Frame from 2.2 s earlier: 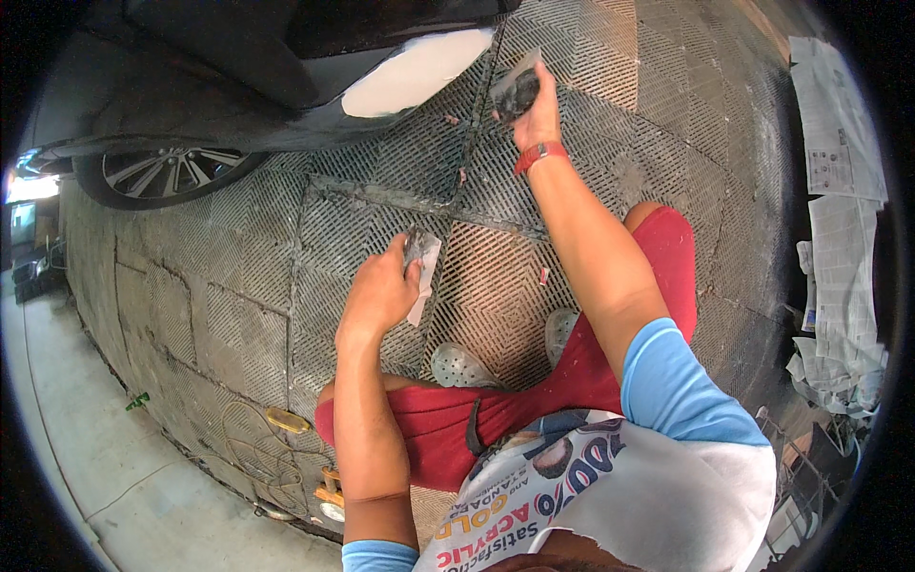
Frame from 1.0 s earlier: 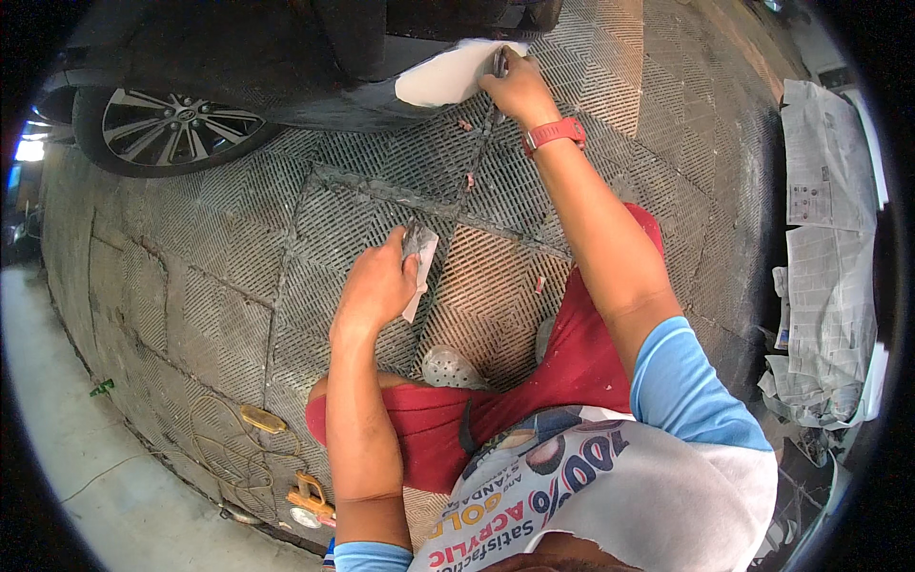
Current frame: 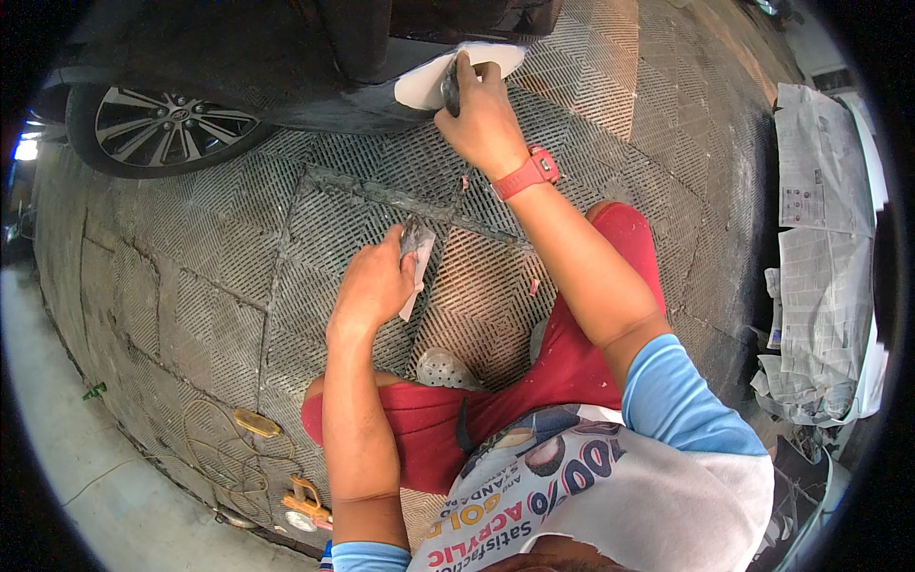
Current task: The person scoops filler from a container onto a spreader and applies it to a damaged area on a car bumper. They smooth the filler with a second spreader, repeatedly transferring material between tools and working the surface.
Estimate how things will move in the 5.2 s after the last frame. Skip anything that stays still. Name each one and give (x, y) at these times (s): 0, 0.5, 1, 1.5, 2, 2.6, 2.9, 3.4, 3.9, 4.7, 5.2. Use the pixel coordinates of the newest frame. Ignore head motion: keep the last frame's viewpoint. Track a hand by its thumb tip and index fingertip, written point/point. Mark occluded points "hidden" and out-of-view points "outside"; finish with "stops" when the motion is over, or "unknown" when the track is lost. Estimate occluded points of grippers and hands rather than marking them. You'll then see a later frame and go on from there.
metal filler spreader with dark grip: (450, 86) (430, 99) (402, 120) (383, 154) (453, 245) (523, 68) (480, 90) (430, 132) (409, 206) (481, 75) (477, 73)
metal spreader coated with filler: (416, 263) (416, 262) (415, 264) (392, 270) (371, 201) (404, 219) (382, 216) (332, 211) (341, 191) (371, 208) (372, 211)
left hand: (410, 257)/(396, 229) (412, 257)/(394, 229) (409, 254)/(395, 228) (389, 246)/(375, 230) (356, 195)/(358, 186) (391, 206)/(386, 196) (364, 207)/(358, 197) (314, 207)/(309, 197) (328, 195)/(320, 184) (353, 203)/(348, 193) (353, 205)/(347, 194)
right hand: (446, 110)/(468, 54) (428, 127)/(451, 64) (405, 152)/(424, 80) (401, 215)/(389, 139) (480, 261)/(446, 228) (512, 75)/(522, 63) (467, 100)/(484, 77) (395, 147)/(420, 110) (419, 241)/(398, 196) (461, 100)/(479, 65) (457, 94)/(469, 61)

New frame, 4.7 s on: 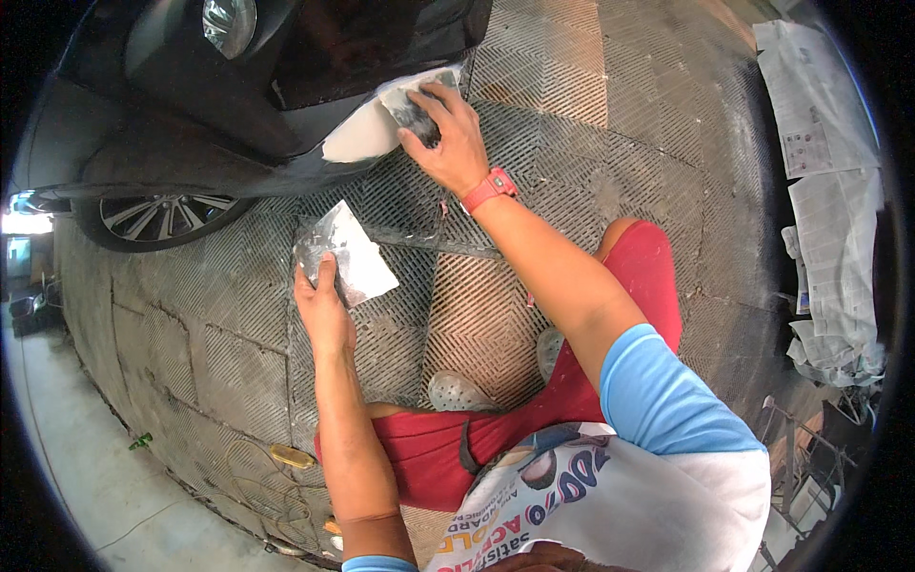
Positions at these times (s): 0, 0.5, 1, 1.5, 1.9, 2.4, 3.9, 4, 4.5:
metal filler spreader with dark grip: (417, 106) (415, 105) (428, 151) (452, 83) (447, 115) (486, 91) (431, 130) (428, 138) (456, 153)
right hand: (404, 136)/(413, 97) (400, 130)/(406, 95) (418, 178)/(421, 143) (447, 99)/(451, 72) (436, 138)/(443, 106) (475, 103)/(484, 85) (433, 136)/(440, 115) (421, 149)/(429, 125) (469, 128)/(450, 135)

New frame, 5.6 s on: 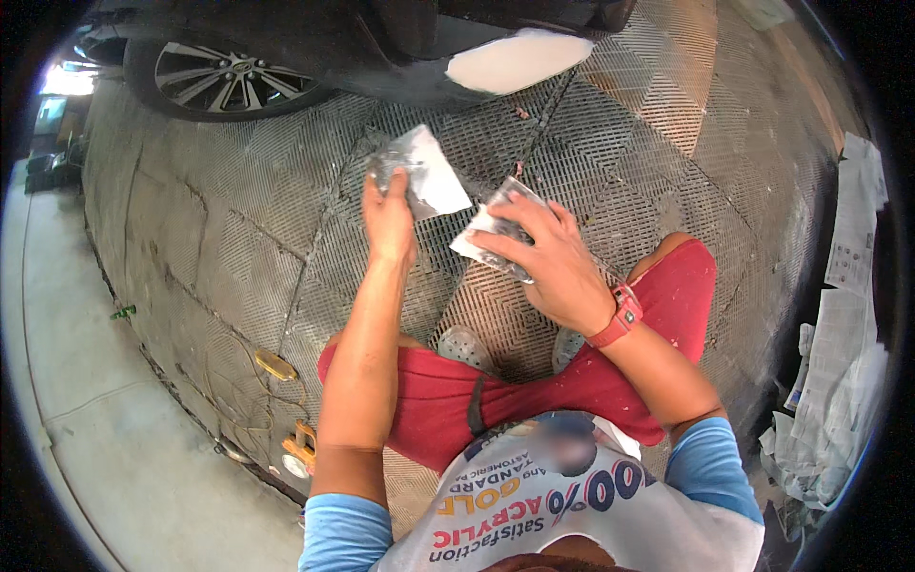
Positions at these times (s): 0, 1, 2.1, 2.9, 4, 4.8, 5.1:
metal filler spreader with dark grip: (502, 229) (475, 225) (471, 216) (530, 173) (519, 121) (513, 118) (489, 118)
metal spreader coated with filler: (417, 174) (421, 180) (355, 231) (481, 246) (349, 234) (356, 224) (354, 232)
left hand: (400, 169)/(398, 157) (405, 177)/(405, 166) (341, 220)/(325, 203) (465, 246)/(463, 227) (354, 223)/(339, 198) (362, 216)/(345, 190) (358, 227)/(343, 201)
right hand: (529, 259)/(476, 240) (488, 255)/(471, 216) (484, 243)/(456, 206) (527, 186)/(534, 155) (534, 115)/(542, 100) (485, 123)/(518, 106) (460, 131)/(469, 110)

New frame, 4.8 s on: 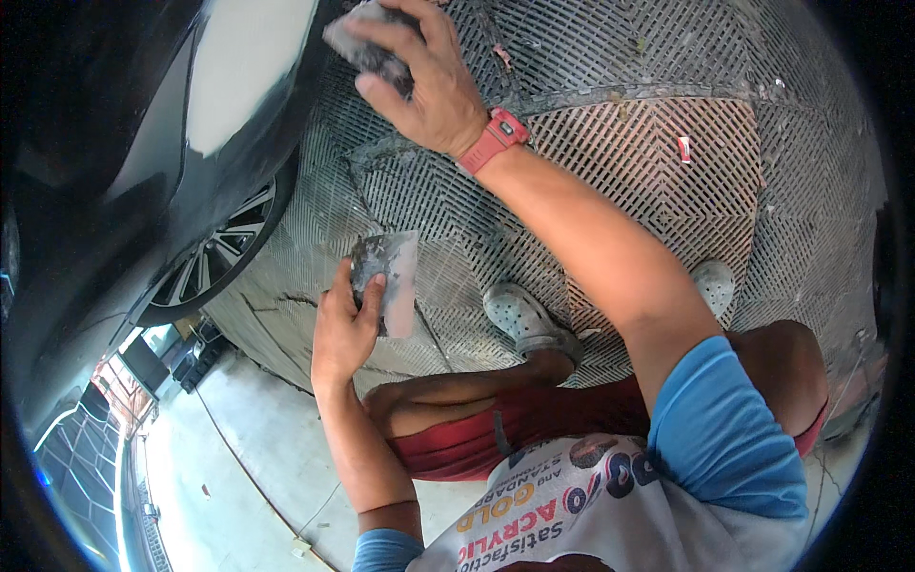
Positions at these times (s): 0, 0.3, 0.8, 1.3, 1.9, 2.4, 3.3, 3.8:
metal filler spreader with dark grip: (375, 44) (361, 74) (367, 76) (355, 67) (359, 35) (355, 5) outside outside
left hand: (378, 277)/(350, 260) (382, 291)/(356, 272) (385, 293)/(357, 274) (387, 287)/(358, 268) (382, 291)/(354, 273) (381, 298)/(351, 280) stops
right hand: (360, 86)/(353, 32) (359, 116)/(321, 104) (363, 120)/(327, 107) (361, 111)/(323, 101) (358, 82)/(324, 64) (363, 43)/outside (377, 19)/outside outside

